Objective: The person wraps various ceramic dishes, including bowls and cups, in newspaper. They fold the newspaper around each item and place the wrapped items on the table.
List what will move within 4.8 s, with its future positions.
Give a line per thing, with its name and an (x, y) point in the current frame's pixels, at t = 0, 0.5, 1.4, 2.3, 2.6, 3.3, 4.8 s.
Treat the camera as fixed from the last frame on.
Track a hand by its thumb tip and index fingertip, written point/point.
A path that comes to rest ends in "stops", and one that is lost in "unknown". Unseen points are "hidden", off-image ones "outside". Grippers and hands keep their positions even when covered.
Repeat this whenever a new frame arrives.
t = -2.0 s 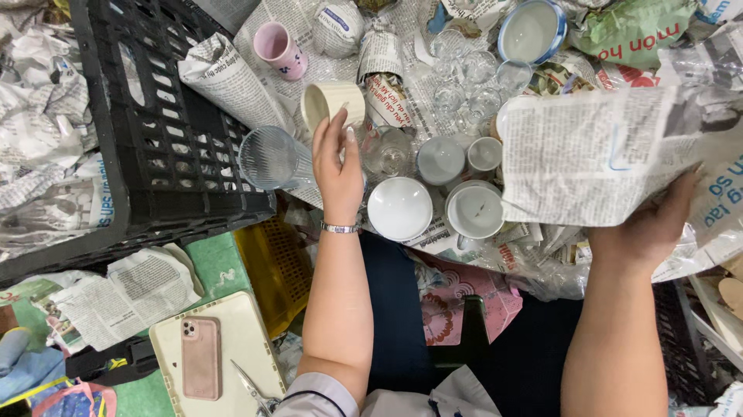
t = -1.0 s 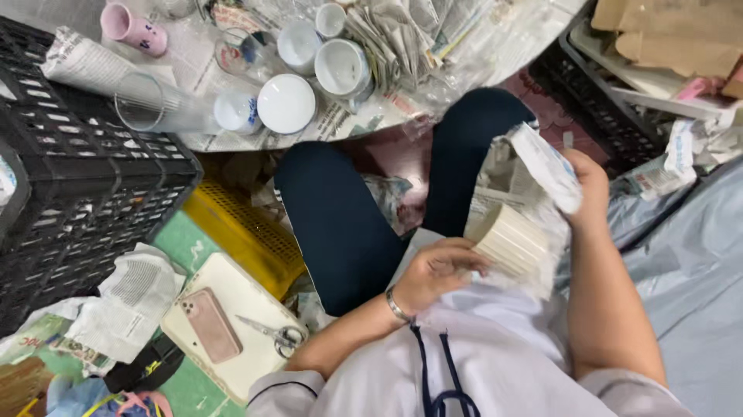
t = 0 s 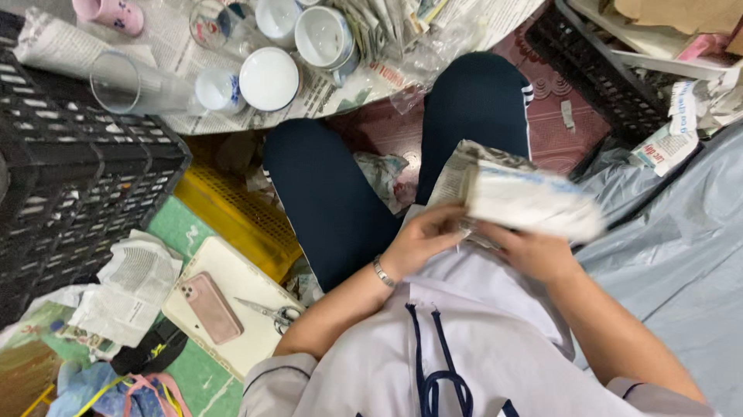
cream ribbed ceramic cup: (476, 191) (490, 182) (486, 205) (489, 172) (486, 159) (486, 145) (392, 162)
newspaper sheet with blue lettering: (517, 197) (512, 145) (489, 172) (483, 158) (481, 143) (486, 138) (388, 153)
left hand: (457, 238)/(467, 208) (455, 224)/(454, 170) (481, 232)/(475, 182) (475, 151)/(469, 140) (468, 129)/(471, 104) (485, 159)/(477, 122) (412, 194)/(392, 137)
right hand: (489, 242)/(478, 223) (498, 211)/(486, 201) (519, 213)/(506, 191) (474, 203)/(485, 169) (476, 196)/(481, 143) (489, 181)/(492, 106) (423, 173)/(413, 131)

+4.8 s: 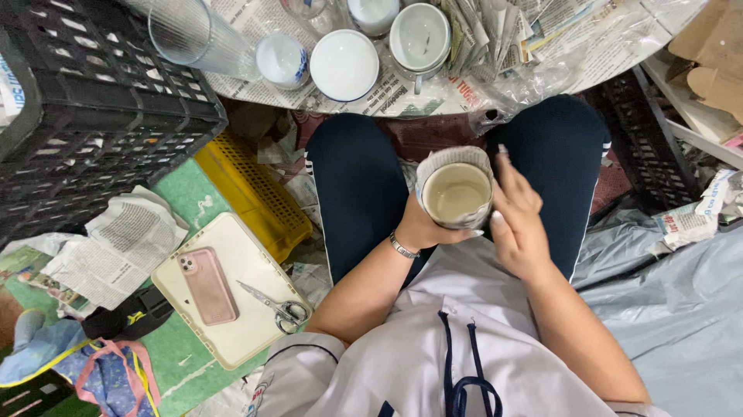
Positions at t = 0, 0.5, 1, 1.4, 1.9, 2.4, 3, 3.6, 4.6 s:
cream ribbed ceramic cup: (456, 195) (460, 199) (474, 217) (478, 230) (464, 241) (478, 232) (482, 196) (480, 199) (490, 197)
newspaper sheet with blue lettering: (456, 185) (464, 194) (477, 211) (474, 242) (462, 252) (477, 239) (483, 193) (481, 195) (493, 193)
left hand: (470, 233)/(462, 168) (465, 239)/(478, 186) (473, 256)/(491, 212) (450, 260)/(494, 228) (487, 212)/(493, 208) (460, 264)/(495, 218) (492, 225)/(469, 164) (487, 220)/(468, 170) (486, 210)/(479, 173)
right hand: (493, 218)/(492, 172) (469, 229)/(477, 205) (482, 238)/(489, 226) (493, 215)/(472, 194) (512, 243)/(480, 240) (508, 223)/(509, 193) (472, 241)/(492, 225) (469, 221)/(478, 213) (472, 211)/(494, 198)

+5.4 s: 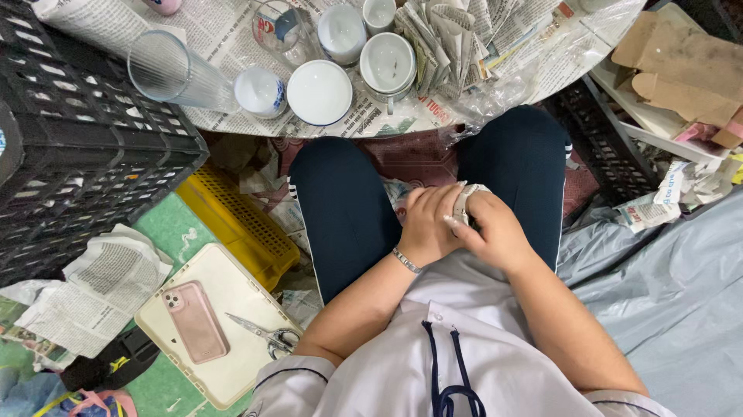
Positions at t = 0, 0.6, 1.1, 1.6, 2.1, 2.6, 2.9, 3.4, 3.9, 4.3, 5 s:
cream ribbed ceramic cup: (467, 207) (465, 203) (462, 206) (461, 209) (455, 221) (502, 214) (515, 238) (514, 245) (522, 239) (526, 233) (530, 235)
newspaper sheet with blue lettering: (467, 204) (465, 199) (462, 203) (460, 207) (455, 221) (502, 214) (515, 238) (514, 245) (522, 241) (526, 233) (530, 233)
left hand: (478, 230)/(460, 185) (467, 215)/(452, 179) (479, 235)/(458, 184) (472, 234)/(454, 186) (473, 240)/(462, 209) (514, 233)/(527, 221) (520, 262)/(549, 255) (515, 287)/(555, 287) (544, 278)/(522, 202) (544, 260)/(553, 223) (546, 268)/(558, 246)
right hand: (453, 225)/(468, 217) (450, 222)/(468, 201) (442, 227)/(455, 221) (453, 230)/(466, 196) (449, 233)/(439, 196) (521, 285)/(554, 201) (521, 281)/(552, 199) (520, 268)/(519, 210) (519, 252)/(520, 208) (517, 260)/(521, 209) (514, 260)/(516, 215)

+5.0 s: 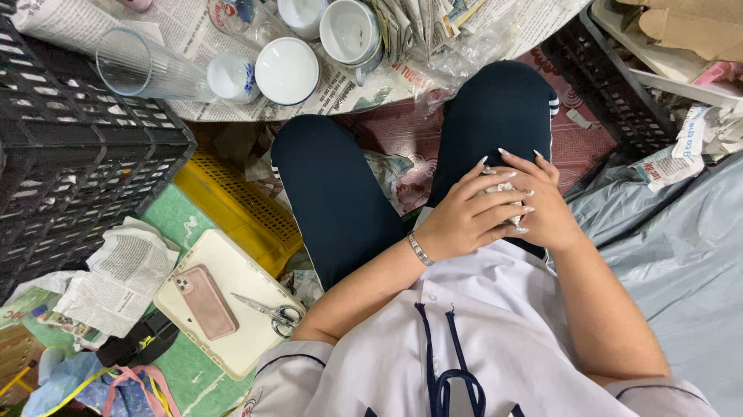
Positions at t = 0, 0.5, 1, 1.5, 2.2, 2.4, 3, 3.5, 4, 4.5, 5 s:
cream ribbed ceramic cup: (502, 202) (501, 203) (497, 197) (496, 200) (440, 192) (416, 191) (408, 204) (420, 211) (417, 214) (399, 197) (382, 150)
newspaper sheet with blue lettering: (502, 199) (501, 203) (496, 192) (498, 203) (438, 193) (414, 191) (406, 205) (417, 214) (415, 218) (397, 197) (375, 150)
left hand: (516, 233)/(525, 210) (524, 222)/(528, 205) (516, 214)/(524, 199) (510, 221)/(521, 186) (418, 166)/(428, 151) (395, 160)/(402, 138) (402, 163)/(418, 163) (417, 180)/(431, 172) (416, 183)/(426, 179) (396, 161)/(414, 156) (377, 131)/(412, 119)
right hand: (490, 228)/(489, 182) (493, 217)/(486, 186) (487, 227)/(485, 180) (492, 226)/(486, 177) (442, 214)/(453, 144) (433, 185)/(436, 144) (415, 217)/(402, 189) (426, 212)/(410, 202) (416, 208)/(408, 200) (394, 233)/(379, 189) (385, 168)/(389, 128)

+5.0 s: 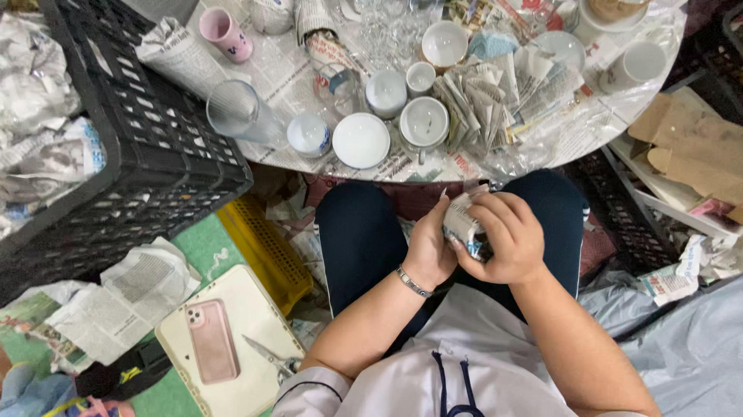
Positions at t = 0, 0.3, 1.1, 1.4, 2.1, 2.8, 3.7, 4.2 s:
cream ribbed ceramic cup: (471, 224) (464, 148) outside outside outside stops
newspaper sheet with blue lettering: (469, 224) (460, 144) outside outside outside stops
left hand: (441, 198)/(475, 194) (420, 151)/(476, 144) (423, 107)/(470, 104) (421, 106)/(470, 100) (415, 112)/(451, 95) (421, 75)/(423, 67) (402, 69)/(416, 69) (402, 72)/(414, 70)
right hand: (458, 235)/(473, 204) (468, 182)/(483, 145) outside outside (512, 13)/outside (467, 106)/(460, 82) (434, 115)/(431, 85) (432, 112)/(431, 84)

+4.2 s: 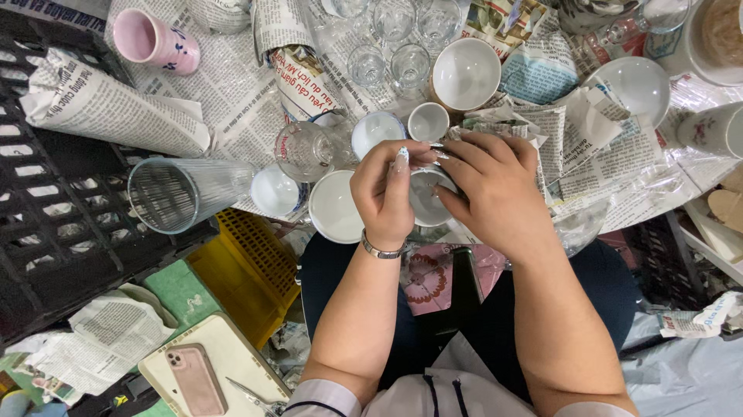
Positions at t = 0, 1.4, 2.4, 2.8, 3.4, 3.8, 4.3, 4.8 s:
cream ribbed ceramic cup: (601, 9) outside (437, 152) (445, 164) (522, 192) outside outside outside
newspaper sheet with blue lettering: (601, 12) outside (465, 193) (475, 259) (474, 209) (428, 164) (414, 184) (420, 201)
left hand: (401, 154)/(419, 146) (403, 135)/(422, 129) (388, 127)/(466, 99) (395, 156)/(447, 101) (378, 132)/(405, 109) (331, 122)/(358, 85) (342, 124)/(369, 94) (371, 133)/(371, 107)
right hand: (439, 194)/(442, 159) (607, 15)/(611, 19) (496, 221)/(510, 186) (487, 216)/(514, 171) (560, 235)/(553, 201) outside outside (478, 228)/(474, 216)

